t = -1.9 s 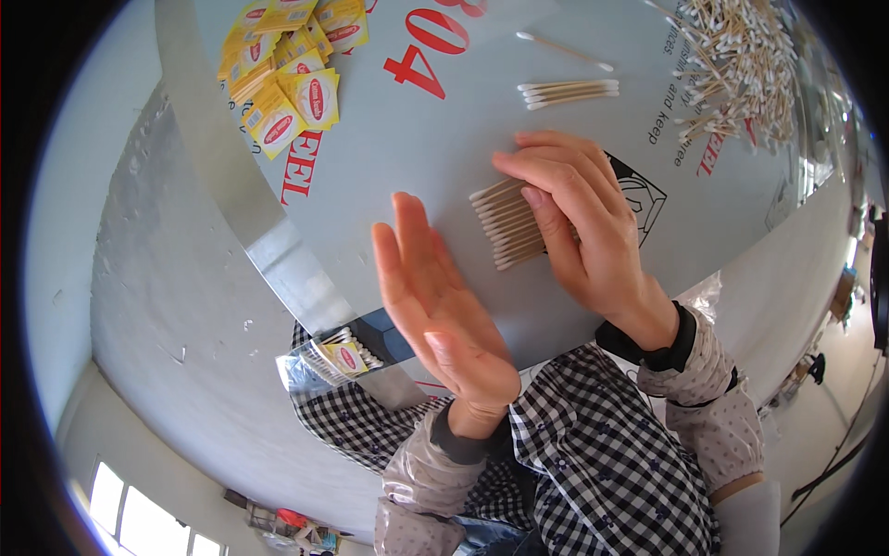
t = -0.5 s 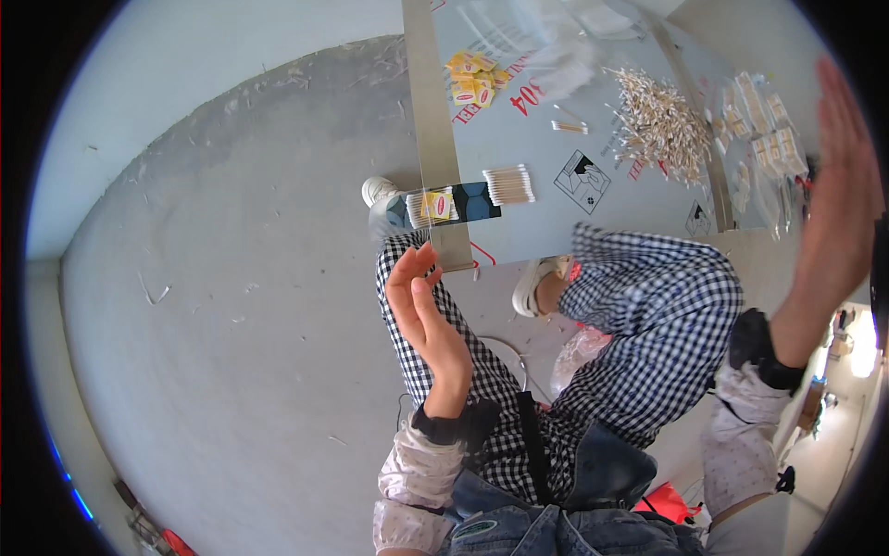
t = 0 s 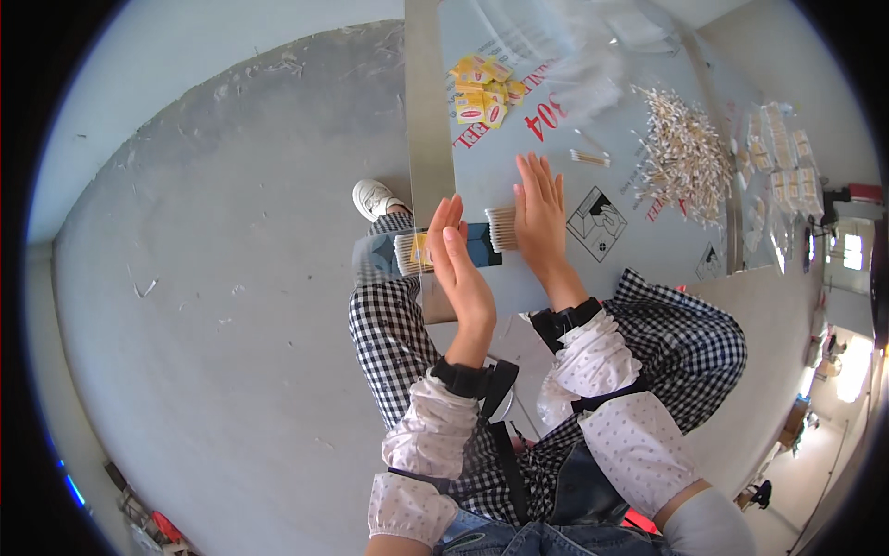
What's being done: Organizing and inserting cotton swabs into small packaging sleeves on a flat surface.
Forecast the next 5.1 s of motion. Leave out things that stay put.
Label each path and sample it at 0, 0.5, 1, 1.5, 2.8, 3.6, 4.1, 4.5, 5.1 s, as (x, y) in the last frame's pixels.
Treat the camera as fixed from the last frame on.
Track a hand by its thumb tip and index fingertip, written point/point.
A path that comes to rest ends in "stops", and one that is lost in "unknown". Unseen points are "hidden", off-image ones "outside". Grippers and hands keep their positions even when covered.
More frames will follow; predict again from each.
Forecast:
flat row of cotton swabs: (504, 229) (500, 221) (501, 230) (502, 221) (456, 242) (453, 244) hidden hidden hidden
left hand: (445, 228)/(446, 201) (485, 212)/(478, 182) (480, 219)/(473, 188) (485, 210)/(479, 181) (416, 200)/(419, 226) (418, 199)/(416, 226) (417, 201)/(415, 232) (419, 204)/(416, 234) (457, 224)/(458, 208)
right hand: (520, 186)/(525, 155) (509, 193)/(515, 160) (514, 195)/(514, 158) (515, 198)/(513, 158) (475, 199)/(463, 159) (471, 210)/(442, 175) (457, 211)/(429, 177) (440, 205)/(433, 173) (790, 285)/(799, 264)

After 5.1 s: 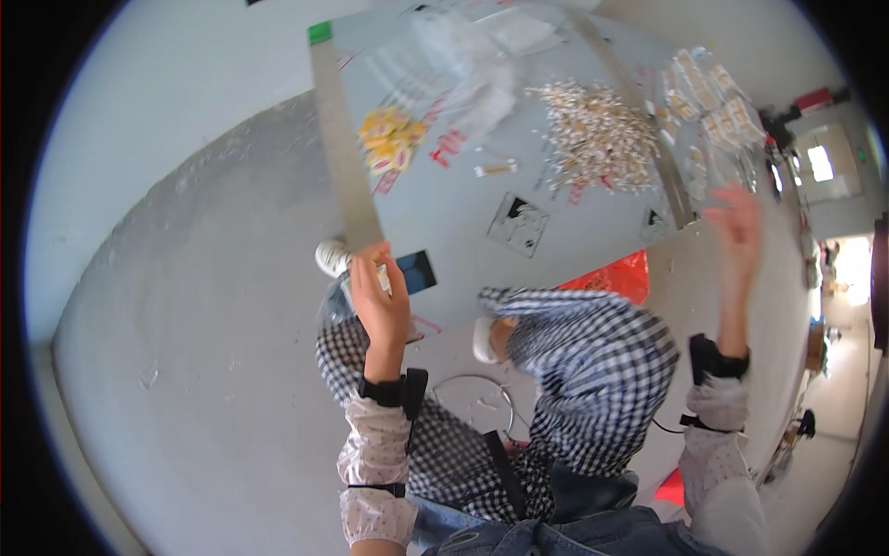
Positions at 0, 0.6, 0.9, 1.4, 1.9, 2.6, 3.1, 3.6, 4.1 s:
small bunch of cotton swabs: (496, 168) (517, 166) (514, 205) hidden hidden hidden hidden hidden hidden
handful of cotton swabs: hidden hidden (532, 185) (483, 208) (480, 205) (487, 215) (485, 212) (478, 227) (477, 223)
single cotton swab: hidden hidden hidden hidden hidden hidden (508, 188) (555, 187) (633, 269)
left hand: (392, 261)/(389, 248) (495, 192)/(505, 169) (488, 241)/(495, 230) (469, 250)/(467, 232) (463, 230)/(463, 194) (520, 253)/(477, 210) (520, 243)/(475, 205) (499, 263)/(465, 225) (466, 262)/(450, 225)
right hand: (716, 216)/(720, 193) (566, 165)/(559, 151) (515, 211)/(513, 198) (576, 249)/(567, 215) (529, 231)/(526, 222) (514, 196)/(510, 187) (531, 192)/(530, 182) (548, 190)/(549, 189) (629, 274)/(630, 271)

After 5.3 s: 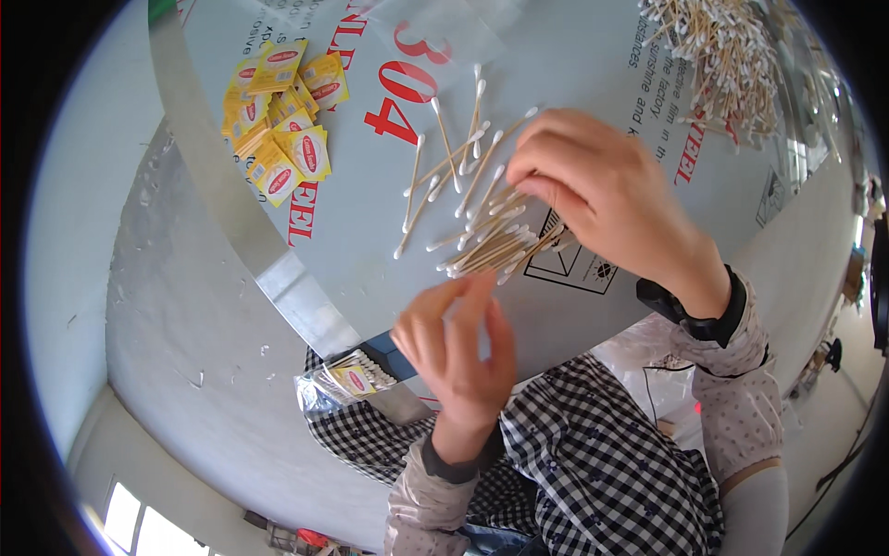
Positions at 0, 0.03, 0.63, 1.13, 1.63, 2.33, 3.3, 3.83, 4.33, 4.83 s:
handful of cotton swabs: (492, 250) (492, 250) (492, 250) (492, 250) (492, 250) (492, 250) (492, 250) (524, 253) (522, 264) (528, 258)
single cotton swab: hidden hidden (488, 223) (541, 254) (573, 328) hidden hidden hidden hidden hidden
left hand: (485, 301)/(481, 271) (474, 295)/(470, 266) (459, 243)/(449, 234) (498, 280)/(477, 281) (511, 318)/(490, 321) (543, 331)/(546, 318) (506, 302)/(459, 255) (581, 273)/(490, 227) (578, 291)/(492, 243) (591, 295)/(494, 240)
right hand: (535, 178)/(540, 172) (536, 173)/(542, 165) (530, 225)/(534, 216) (595, 235)/(593, 229) (555, 319)/(557, 310) (698, 319)/(695, 309) (544, 270)/(547, 258) (552, 196)/(534, 187) (555, 152)/(556, 147) (596, 149)/(600, 146)

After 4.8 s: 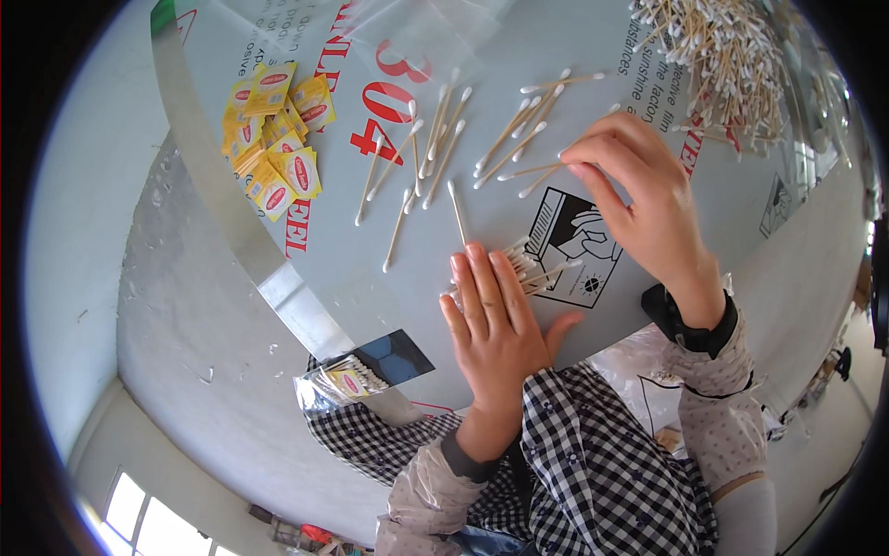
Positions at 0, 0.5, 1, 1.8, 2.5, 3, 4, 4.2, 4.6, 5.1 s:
handful of cotton swabs: (514, 270) (513, 283) (500, 275) (497, 267) (484, 263) (474, 263) (492, 256) (494, 255) (498, 254) (482, 269)
left hand: (580, 306)/(481, 252) (561, 302)/(484, 259) (556, 325)/(489, 282) (582, 293)/(472, 240) (418, 345)/(370, 265) (378, 312)/(366, 227) (551, 297)/(464, 240) unknown
right hand: (580, 160)/(583, 158) (474, 245)/(482, 236) (501, 225)/(509, 214) (579, 231)/(562, 211) (564, 261)/(549, 196) (550, 233)/(505, 170) (519, 250)/(517, 240) (515, 256)/(509, 242) (549, 250)/(537, 236) (739, 332)/(736, 322)

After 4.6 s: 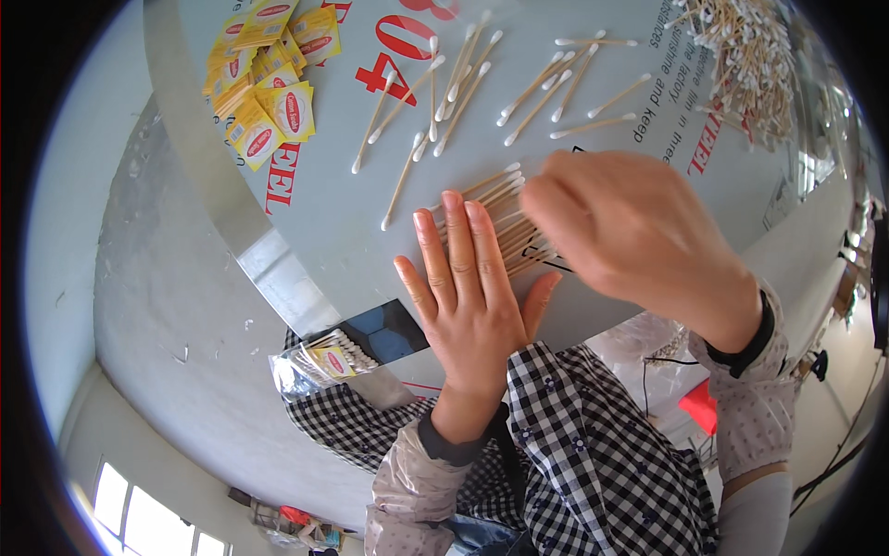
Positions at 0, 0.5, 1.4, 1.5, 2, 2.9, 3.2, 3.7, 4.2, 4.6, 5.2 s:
handful of cotton swabs: (503, 222) (487, 237) (487, 237) (487, 237) (487, 237) (487, 237) (487, 237) (487, 237) (498, 224) stops
single cotton swab: (593, 125) (593, 125) (579, 136) (574, 140) (580, 160) (511, 274) (598, 226) (515, 265) hidden hidden hidden
left hand: (555, 265)/(466, 205) (498, 291)/(443, 246) (393, 233)/(378, 237) (393, 232)/(378, 239) (378, 235)/(365, 242) (401, 269)/(335, 248) (440, 350)/(386, 275) (411, 336)/(368, 241) (391, 297)/(368, 204) (536, 309)/(527, 264) (544, 308)/(524, 261)
right hand: (563, 219)/(554, 202) (733, 320)/(731, 309) (630, 119)/(627, 118) (623, 126)/(623, 123) (618, 159)/(613, 149) (556, 265)/(561, 257) (635, 227)/(634, 216) (564, 262)/(562, 248) (616, 202)/(564, 132) (582, 238)/(583, 229) (556, 266)/(564, 248)

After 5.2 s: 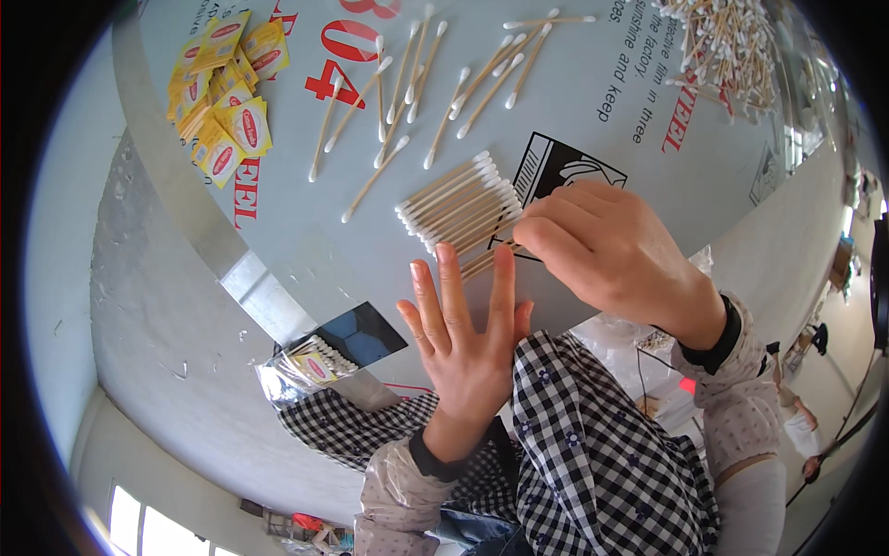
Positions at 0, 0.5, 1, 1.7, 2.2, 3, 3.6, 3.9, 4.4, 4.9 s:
handful of cotton swabs: (460, 211) (460, 211) (465, 206) (415, 224) (454, 220) hidden hidden hidden hidden hidden
single cotton swab: (486, 259) (636, 239) hidden hidden hidden hidden hidden hidden hidden hidden
left hand: (527, 299)/(503, 252) (530, 302)/(488, 251) (529, 295)/(470, 238) (386, 301)/(318, 204) (538, 286)/(429, 219) unknown
right hand: (534, 255)/(539, 236) (683, 232)/(687, 226) (715, 278)/(717, 275) (549, 212)/(478, 135) (583, 211)/(559, 210) (546, 227)/(525, 222) (540, 219)/(520, 215) (534, 211)/(510, 201) (528, 198)/(509, 189) (523, 190)/(499, 176)

